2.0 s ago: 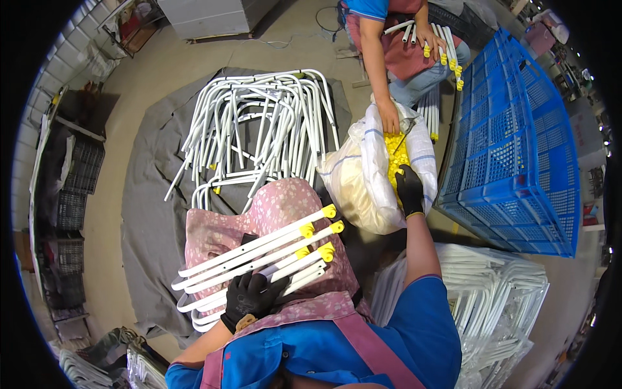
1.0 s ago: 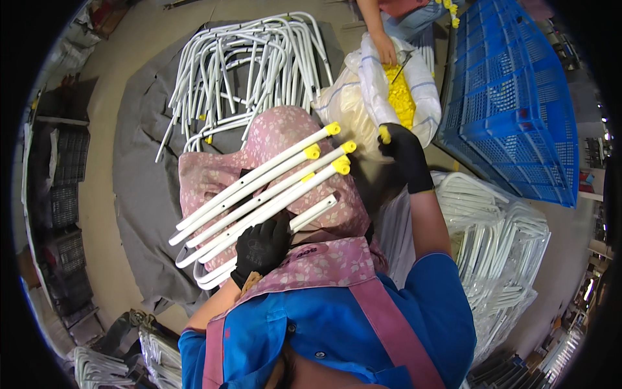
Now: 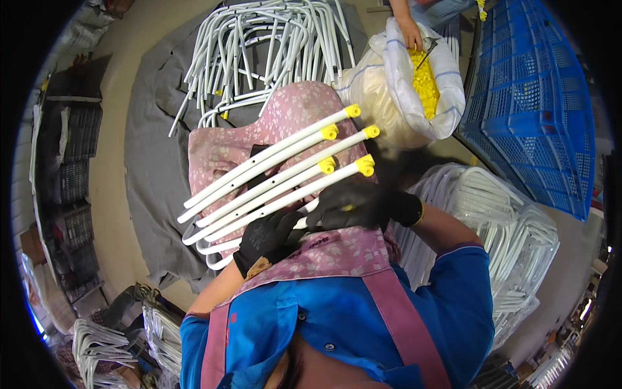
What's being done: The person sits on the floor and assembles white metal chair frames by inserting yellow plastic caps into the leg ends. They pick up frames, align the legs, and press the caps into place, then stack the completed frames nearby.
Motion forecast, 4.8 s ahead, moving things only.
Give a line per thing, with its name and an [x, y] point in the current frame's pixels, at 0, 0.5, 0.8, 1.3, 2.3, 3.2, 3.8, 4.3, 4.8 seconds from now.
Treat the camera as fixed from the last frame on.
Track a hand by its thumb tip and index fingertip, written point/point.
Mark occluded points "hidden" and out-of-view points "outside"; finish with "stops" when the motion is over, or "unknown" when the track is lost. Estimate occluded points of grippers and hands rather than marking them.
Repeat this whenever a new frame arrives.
bundle of white U-shaped metal frames: [272, 185] [260, 190] [239, 187] [243, 191] [246, 179] [230, 188] [243, 189] [262, 191] [274, 189]
yellow plastic cap: [347, 207] [325, 211] [278, 198] [294, 206] [299, 184] hidden hidden hidden hidden
yellow plastic cap: hidden hidden hidden [312, 142] [300, 118] [337, 96] [400, 66] [422, 101] [403, 136]
left hand: [299, 237]/[302, 212] [285, 232]/[286, 216] [257, 214]/[223, 174] [236, 198]/[226, 180] [236, 188]/[231, 171] [273, 172]/[244, 139] [288, 181]/[258, 142] [317, 184]/[292, 142] [334, 187]/[325, 154]
right hand: [326, 230]/[318, 224] [324, 226]/[313, 217] [369, 111]/[359, 100] [309, 163]/[310, 162] [298, 136]/[302, 133] [294, 156]/[292, 158] [397, 72]/[406, 64] [416, 109]/[419, 102] [401, 144]/[399, 129]

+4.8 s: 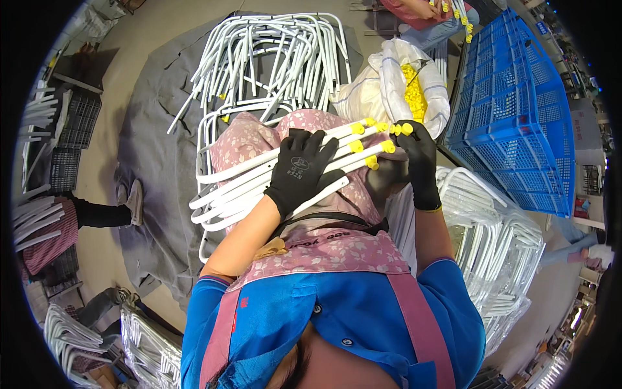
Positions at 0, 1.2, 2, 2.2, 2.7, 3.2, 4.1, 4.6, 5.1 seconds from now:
bundle of white U-shaped metal frames: [284, 173] [285, 175] [287, 174] [287, 174] [286, 173] [289, 172] [298, 165] [297, 172] [291, 175]
yellow plastic cap: [401, 129] [363, 179] [364, 189] [365, 192] [353, 200] [382, 174] [369, 184] [368, 182] [368, 177]
thin metal hand tool: hidden hidden hidden hidden hidden hidden hidden [437, 133] [418, 120]
left hand: [340, 173]/[333, 143] [315, 212]/[318, 192] [320, 213]/[322, 194] [320, 212]/[321, 195] [319, 214]/[322, 197] [344, 203]/[347, 186] [312, 157]/[300, 142] [317, 138]/[313, 146] [307, 123]/[314, 134]
right hand: [399, 137]/[397, 125] [363, 189]/[362, 174] [364, 197]/[359, 180] [367, 197]/[361, 183] [353, 206]/[356, 197] [368, 183]/[366, 172] [399, 121]/[399, 122] [446, 111]/[440, 108] [481, 111]/[460, 124]

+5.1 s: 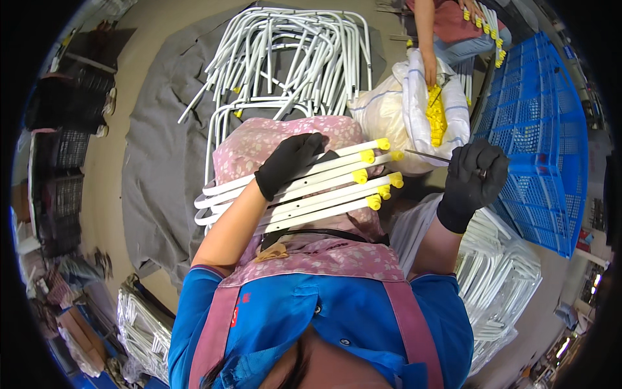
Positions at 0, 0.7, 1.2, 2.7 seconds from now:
thin metal hand tool: [435, 158] [406, 151] [407, 148] hidden
left hand: [318, 138]/[325, 148] [338, 156]/[326, 150] [371, 150]/[366, 146] [372, 150]/[370, 143]
right hand: [504, 161]/[479, 169] [454, 151]/[438, 168] [442, 146]/[430, 166] [504, 209]/[478, 221]

